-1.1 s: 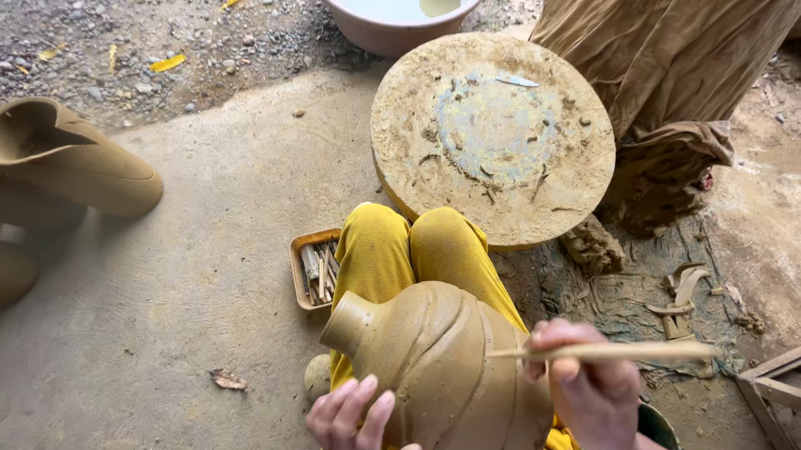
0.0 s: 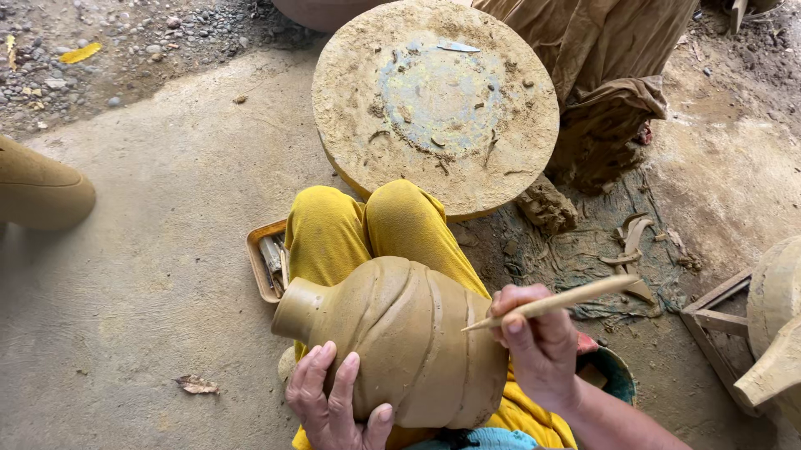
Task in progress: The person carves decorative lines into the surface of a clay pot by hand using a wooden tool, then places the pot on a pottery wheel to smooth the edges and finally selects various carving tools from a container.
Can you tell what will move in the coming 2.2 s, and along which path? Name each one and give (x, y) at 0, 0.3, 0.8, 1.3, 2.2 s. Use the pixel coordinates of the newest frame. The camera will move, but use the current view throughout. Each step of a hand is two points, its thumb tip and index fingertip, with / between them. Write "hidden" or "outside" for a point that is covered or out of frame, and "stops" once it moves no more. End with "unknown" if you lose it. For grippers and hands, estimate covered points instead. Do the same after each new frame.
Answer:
pointed wooden carving tool: (553, 302) (591, 295) (540, 309) (533, 321) (496, 294)
left hand: (386, 404)/(351, 356) (383, 400)/(346, 354) (385, 400)/(346, 352) (382, 423)/(353, 362) (386, 413)/(359, 367)
right hand: (511, 320)/(500, 310) (542, 308)/(529, 292) (509, 282)/(508, 275) (471, 327)/(459, 309) (446, 302)/(450, 301)

